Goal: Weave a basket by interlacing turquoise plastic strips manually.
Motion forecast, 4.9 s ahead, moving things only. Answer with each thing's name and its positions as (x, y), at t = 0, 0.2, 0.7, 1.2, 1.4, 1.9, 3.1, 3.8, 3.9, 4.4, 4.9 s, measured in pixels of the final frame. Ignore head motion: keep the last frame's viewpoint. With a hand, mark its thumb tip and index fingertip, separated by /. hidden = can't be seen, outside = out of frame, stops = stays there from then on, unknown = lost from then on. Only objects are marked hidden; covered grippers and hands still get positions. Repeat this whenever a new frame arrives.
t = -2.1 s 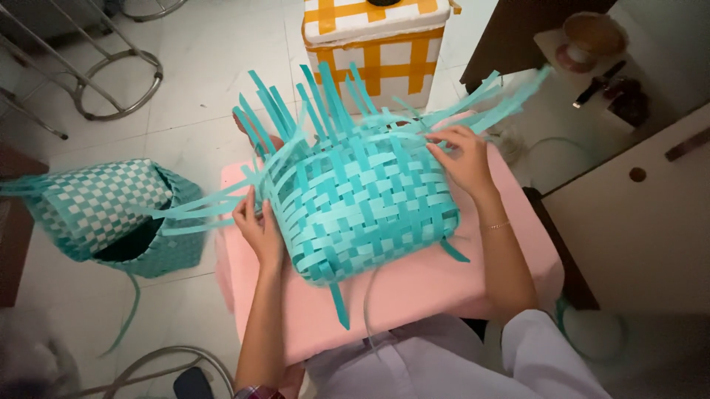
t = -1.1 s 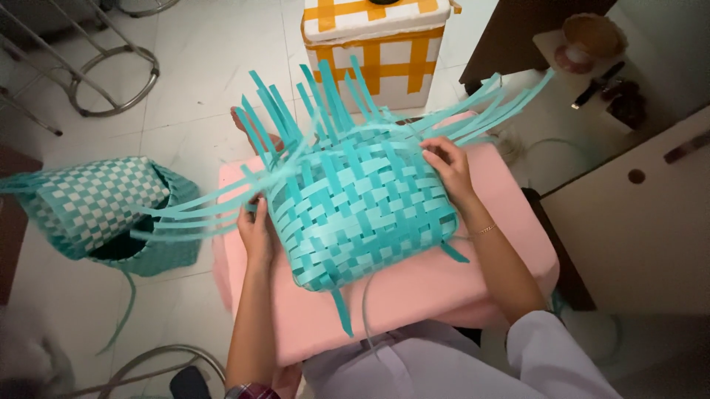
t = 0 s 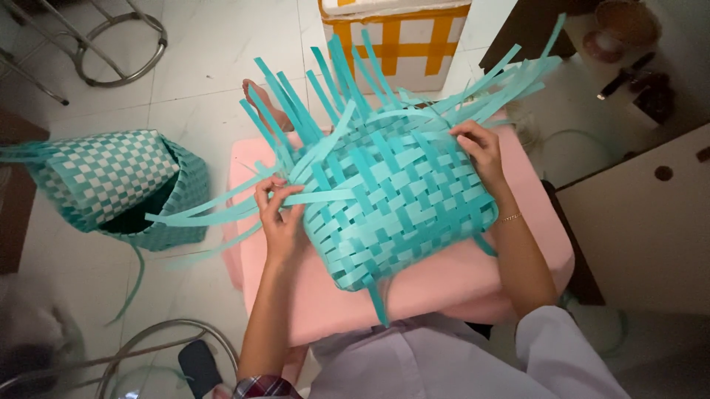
partly woven turquoise basket: (388, 199) (389, 199) (389, 198) (391, 201) (391, 215) (398, 238) (389, 242) (387, 241) (386, 241) (388, 240) (392, 237)
left hand: (305, 202)/(301, 186) (311, 205)/(308, 193) (293, 204)/(299, 179) (307, 200)/(297, 189) (303, 197)/(295, 190) (334, 227)/(332, 212) (333, 198)/(322, 194) (337, 207)/(334, 173) (336, 208)/(332, 173) (291, 181)/(293, 160) (386, 200)/(393, 183)
right hand: (459, 135)/(450, 133) (459, 134)/(449, 132) (458, 135)/(448, 133) (461, 142)/(452, 138) (465, 168)/(457, 165) (466, 195)/(458, 197) (444, 194)/(431, 175) (458, 177)/(438, 165) (461, 176)/(440, 165) (468, 175)/(448, 165) (453, 185)/(446, 174)

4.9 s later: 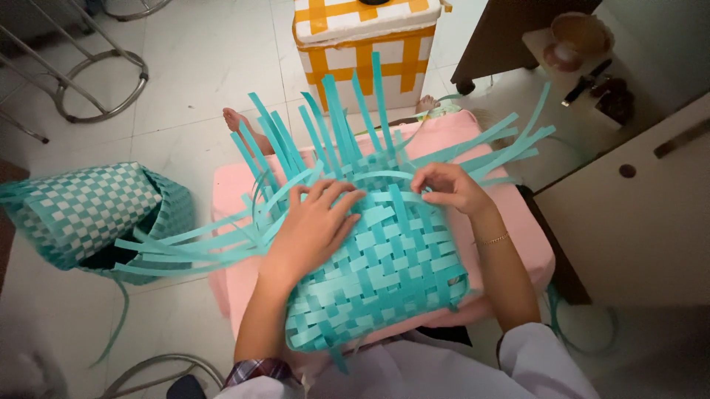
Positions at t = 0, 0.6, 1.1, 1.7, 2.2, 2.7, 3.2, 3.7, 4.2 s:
left hand: (355, 216)/(360, 199) (357, 220)/(358, 198) (389, 227)/(389, 213) (409, 202)/(414, 173) (412, 201)/(419, 175) (421, 206)/(430, 181) (424, 209)/(439, 202) (419, 197)/(437, 192) (413, 194)/(408, 161)
right hand: (421, 197)/(414, 187) (436, 190)/(432, 173) (440, 190)/(438, 184) (434, 203)/(433, 193) (429, 210)/(431, 205) (427, 205)/(423, 182) (421, 200)/(417, 192) (426, 206)/(431, 205) (430, 207)/(431, 201)

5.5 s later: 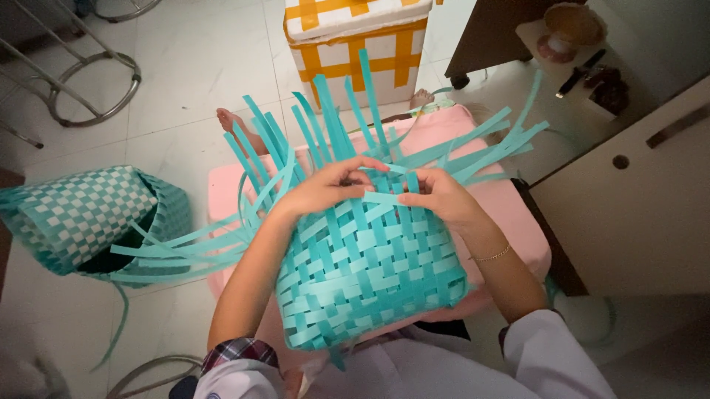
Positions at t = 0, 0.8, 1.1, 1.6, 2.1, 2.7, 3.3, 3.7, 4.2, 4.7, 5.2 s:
left hand: (369, 191)/(387, 170) (368, 197)/(380, 181) (375, 213)/(388, 173) (379, 216)/(376, 151) (375, 209)/(377, 193) (358, 204)/(376, 184) (361, 202)/(374, 171) (373, 224)/(367, 188) (375, 241)/(365, 223) (379, 245)/(369, 228) (378, 246)/(373, 227)
right hand: (394, 202)/(405, 200) (399, 196)/(390, 171) (405, 196)/(399, 179) (400, 191)/(388, 179) (397, 197)/(390, 191) (396, 205)/(390, 202) (398, 213)/(390, 213) (405, 199)/(387, 212) (418, 209)/(399, 197) (412, 275)/(422, 219) (416, 270)/(425, 216)

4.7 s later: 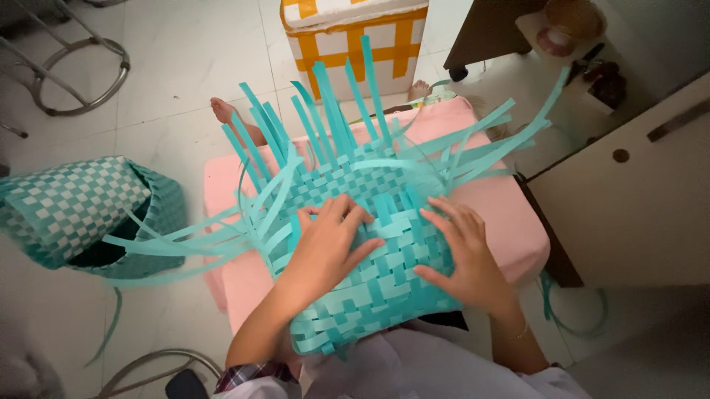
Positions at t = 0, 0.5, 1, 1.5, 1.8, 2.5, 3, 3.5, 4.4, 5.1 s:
partly woven turquoise basket: (367, 245) (366, 243) (362, 243) (359, 239) (360, 236) (395, 234) (391, 236) (394, 240) stops
left hand: (376, 240)/(366, 223) (375, 241)/(370, 221) (368, 234)/(365, 217) (184, 245)/(193, 235) (246, 234)/(246, 219) (351, 221)/(335, 229) (336, 228)/(318, 221) (324, 221)/(338, 212) (349, 217)/(354, 198) (360, 223)/(357, 194)
right hand: (410, 270)/(420, 213) (414, 265)/(423, 210) (381, 262)/(377, 214) (383, 268)/(380, 225) (384, 262)/(389, 216) (436, 254)/(439, 211) (433, 257)/(434, 212) (432, 259)/(431, 214) (427, 256)/(425, 216) (376, 241)/(373, 226)

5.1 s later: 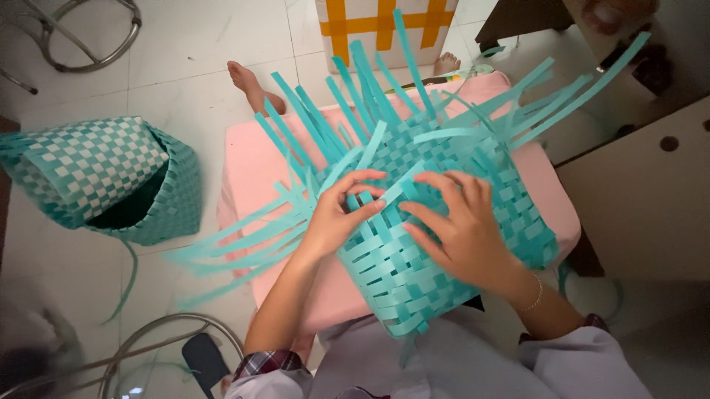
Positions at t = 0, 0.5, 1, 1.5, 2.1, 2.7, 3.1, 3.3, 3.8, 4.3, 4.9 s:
left hand: (386, 202)/(385, 171) (385, 202)/(379, 167) (386, 204)/(394, 194) (383, 209)/(389, 206) (396, 215)/(395, 217) (399, 204)/(390, 235) (410, 199)/(411, 182) (413, 205)/(413, 184) (414, 205)/(420, 176) (413, 195)/(417, 183) (426, 215)/(428, 203)
right hand: (405, 222)/(402, 207) (403, 228)/(405, 222) (406, 228)/(407, 226) (428, 209)/(422, 198) (447, 193)/(446, 164) (425, 187)/(410, 155) (432, 196)/(416, 142) (434, 199)/(425, 134) (441, 197)/(437, 128) (443, 202)/(440, 126) (449, 180)/(439, 160)

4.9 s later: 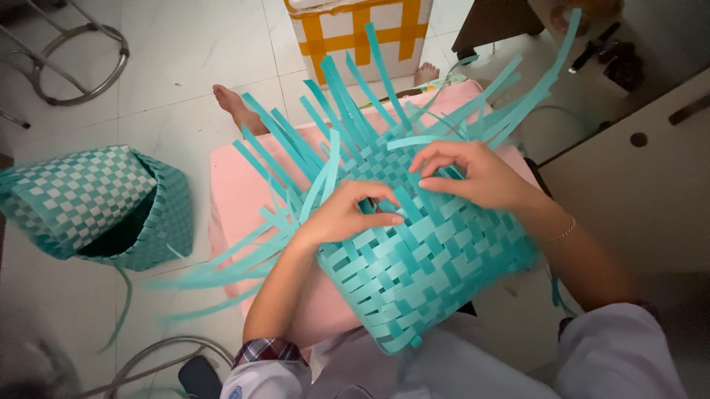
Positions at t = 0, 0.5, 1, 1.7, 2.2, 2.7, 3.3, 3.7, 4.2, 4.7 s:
partly woven turquoise basket: (413, 238) (412, 239) (406, 237) (399, 225) (365, 150) (351, 143) (351, 143) (358, 147) (363, 171) (363, 197)
left hand: (403, 220)/(405, 208) (406, 224)/(404, 217) (402, 224)/(395, 217) (309, 266)/(309, 258) (264, 160)/(250, 136) (274, 185)/(234, 147) (279, 180)/(279, 158) (277, 171)/(282, 153) (308, 187)/(294, 176) (303, 204)/(297, 207)
right hand: (423, 186)/(412, 167) (423, 182)/(409, 168) (440, 237)/(427, 202) (499, 180)/(494, 172) (465, 174)/(470, 126) (468, 165)/(458, 92) (446, 161)/(437, 124) (447, 148)/(436, 122) (443, 161)/(433, 130) (443, 156)/(425, 144)

